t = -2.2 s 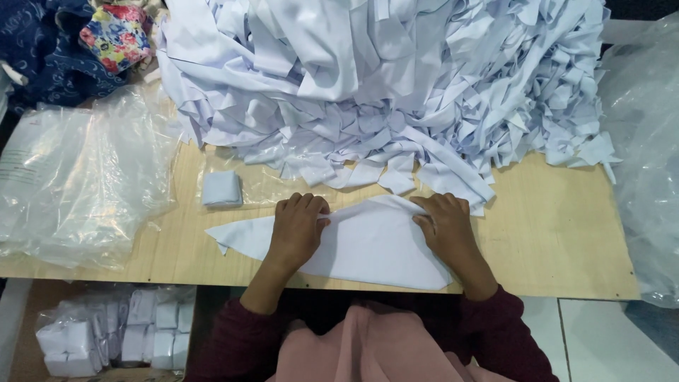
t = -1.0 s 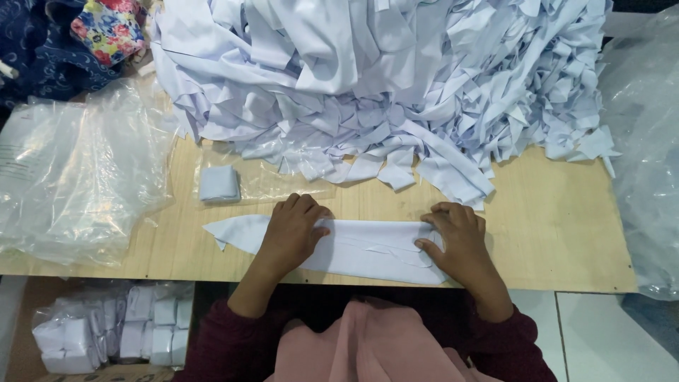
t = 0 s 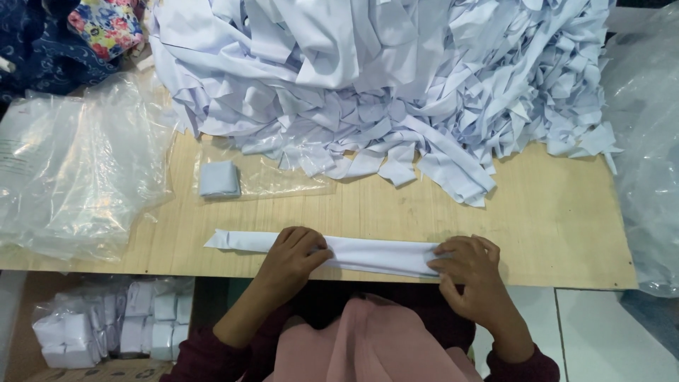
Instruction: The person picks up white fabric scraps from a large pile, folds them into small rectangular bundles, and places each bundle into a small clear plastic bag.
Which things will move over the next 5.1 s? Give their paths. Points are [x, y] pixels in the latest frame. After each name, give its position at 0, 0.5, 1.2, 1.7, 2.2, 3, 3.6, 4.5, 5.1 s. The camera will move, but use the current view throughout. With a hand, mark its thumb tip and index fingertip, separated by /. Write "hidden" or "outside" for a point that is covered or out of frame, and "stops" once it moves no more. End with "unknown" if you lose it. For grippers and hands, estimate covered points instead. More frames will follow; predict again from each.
white fabric scrap: [355, 255] [362, 242] [348, 234] [377, 230] [410, 230] [413, 231] [426, 228] [408, 227] [406, 228]
left hand: [321, 250]/[328, 252] [292, 236]/[301, 240] [262, 235]/[253, 231] [307, 253]/[304, 250] [373, 222]/[368, 221] [366, 230]/[349, 220] [400, 213]/[395, 224] [387, 244]/[387, 234] [384, 247]/[385, 237]
right hand: [443, 272]/[430, 267] [445, 231]/[452, 229] [367, 246]/[347, 233] [303, 269]/[310, 231] [426, 229]/[424, 223] [465, 227]/[461, 225] [356, 241]/[366, 234] [400, 250]/[404, 238] [424, 237]/[409, 230]

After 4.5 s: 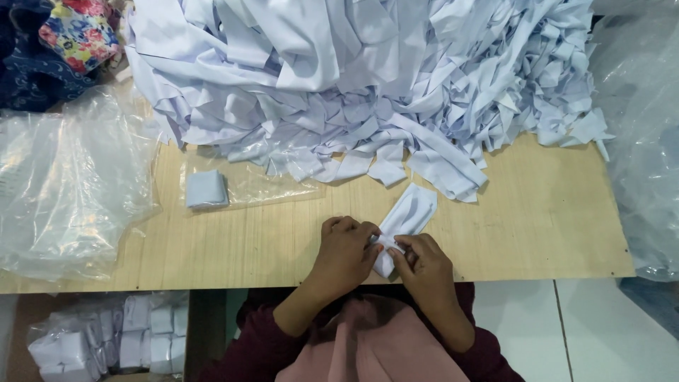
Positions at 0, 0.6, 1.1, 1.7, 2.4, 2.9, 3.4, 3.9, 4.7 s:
white fabric scrap: [400, 228] [398, 229] [400, 228] [408, 218] [409, 216] [414, 211] [384, 236] [359, 270] [368, 256]
left hand: [380, 246]/[379, 237] [377, 250]/[377, 240] [370, 240]/[380, 233] [393, 225]/[387, 225] [392, 231]/[404, 208] [409, 201]/[399, 187] [391, 245]/[387, 228] [355, 276]/[355, 224] [368, 277]/[352, 263]
right hand: [393, 251]/[397, 239] [416, 237]/[401, 231] [379, 271]/[385, 256] [407, 234]/[414, 220] [410, 233]/[411, 221] [418, 205]/[421, 201] [395, 242]/[391, 243] [364, 267]/[362, 258] [378, 255]/[379, 237]

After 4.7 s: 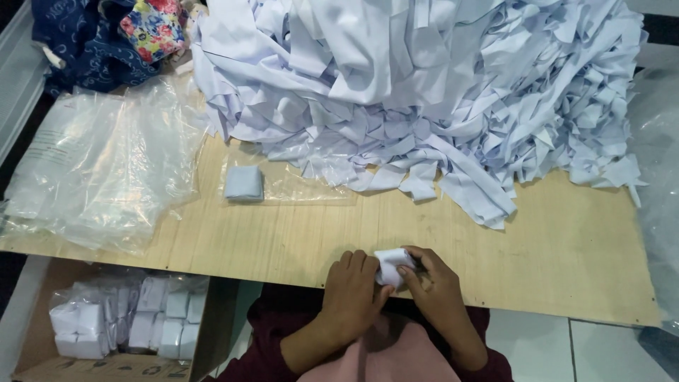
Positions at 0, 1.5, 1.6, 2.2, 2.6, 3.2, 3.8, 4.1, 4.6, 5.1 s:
white fabric scrap: [393, 266] [398, 254] [395, 251] [392, 251] [396, 247] [398, 247] [471, 239] [489, 206] [468, 182] [417, 159]
small clear plastic bag with folded white bundle: [287, 185] [287, 185] [287, 185] [287, 185] [287, 185] [287, 185] [395, 247] [415, 260] [399, 252] [383, 247]
left hand: [390, 287]/[376, 271] [393, 260]/[379, 228] [392, 257]/[386, 240] [390, 258]/[394, 237] [393, 256]/[395, 232] [338, 231]/[331, 202] [361, 277]/[359, 254] [392, 237]/[393, 227] [414, 210]/[426, 195] [390, 188]/[391, 183]
right hand: [403, 267]/[405, 249] [402, 266]/[418, 241] [406, 264]/[420, 250] [401, 265]/[408, 244] [406, 261]/[420, 235] [399, 255]/[401, 241] [471, 245]/[479, 234] [487, 210]/[496, 203] [464, 185]/[476, 176] [417, 162]/[426, 151]

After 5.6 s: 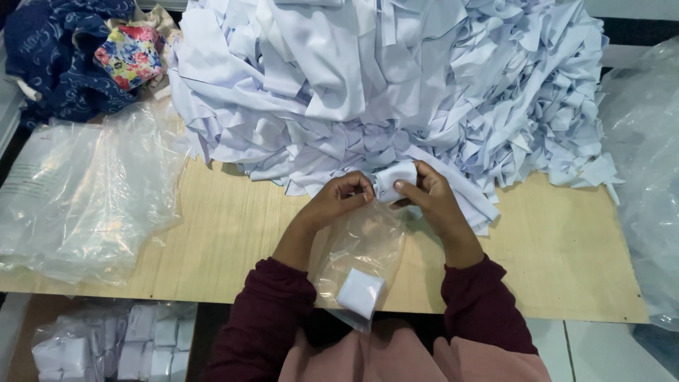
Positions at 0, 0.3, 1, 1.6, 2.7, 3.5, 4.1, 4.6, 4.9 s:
white fabric scrap: [396, 180] [398, 181] [392, 192] [384, 209] [383, 200] [380, 196] [379, 196] [375, 200] [372, 197]
small clear plastic bag with folded white bundle: [362, 260] [361, 259] [361, 257] [362, 257] [359, 245] [364, 228] [364, 229] [364, 229] [359, 226]
left hand: [376, 199]/[375, 195] [378, 200]/[379, 194] [372, 197]/[372, 187] [381, 205]/[382, 195] [383, 201]/[382, 193] [374, 198]/[381, 180] [376, 199]/[380, 176] [375, 198]/[381, 185] [372, 196]/[377, 181]
right hand: [393, 183]/[395, 172] [396, 183]/[396, 171] [390, 196]/[389, 183] [386, 219]/[385, 206] [387, 207]/[387, 194] [385, 203]/[391, 182] [383, 200]/[395, 187] [378, 202]/[392, 196] [375, 202]/[389, 197]

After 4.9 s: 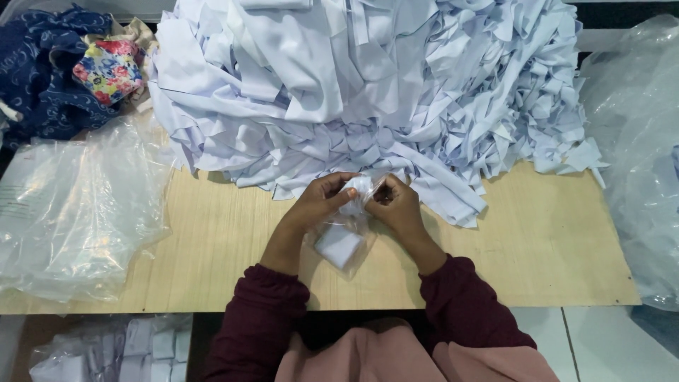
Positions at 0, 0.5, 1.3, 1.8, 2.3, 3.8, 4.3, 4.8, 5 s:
white fabric scrap: [356, 195] [347, 194] [371, 177] [361, 184] [346, 198] [367, 172] [368, 167] stops
small clear plastic bag with folded white bundle: [345, 225] [341, 218] [356, 208] [355, 215] [347, 220] [363, 190] [366, 184] stops
left hand: [356, 194]/[361, 180] [354, 188]/[352, 169] [347, 210]/[350, 186] [350, 186]/[350, 178] [355, 188]/[355, 181] [346, 188]/[338, 166] [361, 180]/[349, 169] stops
right hand: [361, 200]/[374, 195] [351, 198]/[358, 197] [379, 179]/[390, 186] [366, 188]/[374, 183] [358, 202]/[364, 204] [374, 178]/[383, 179] [376, 177]/[381, 178] [375, 181]/[385, 174] [373, 179]/[385, 168]

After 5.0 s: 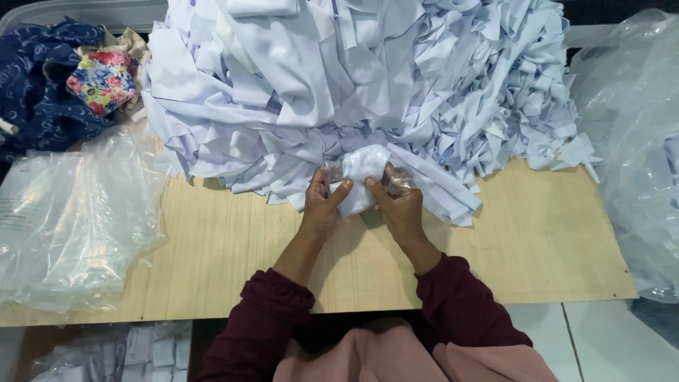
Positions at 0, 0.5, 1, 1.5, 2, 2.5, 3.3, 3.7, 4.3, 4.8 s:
white fabric scrap: [365, 164] [365, 164] [365, 162] [363, 165] [360, 166] [363, 166] [362, 170] [364, 172] [364, 179] [369, 175]
left hand: [354, 177]/[342, 166] [354, 182]/[340, 167] [355, 180]/[342, 166] [354, 183]/[344, 167] [354, 184]/[342, 165] [358, 186]/[345, 164] [355, 187]/[345, 159] [358, 190]/[347, 164] [362, 198]/[356, 167] [358, 192]/[346, 167]
right hand: [369, 180]/[381, 168] [368, 182]/[381, 165] [366, 183]/[383, 158] [363, 183]/[380, 156] [371, 180]/[378, 168] [374, 179]/[393, 152] [373, 186]/[381, 170] [367, 188]/[377, 168] [366, 191]/[371, 174] [365, 185]/[371, 176]

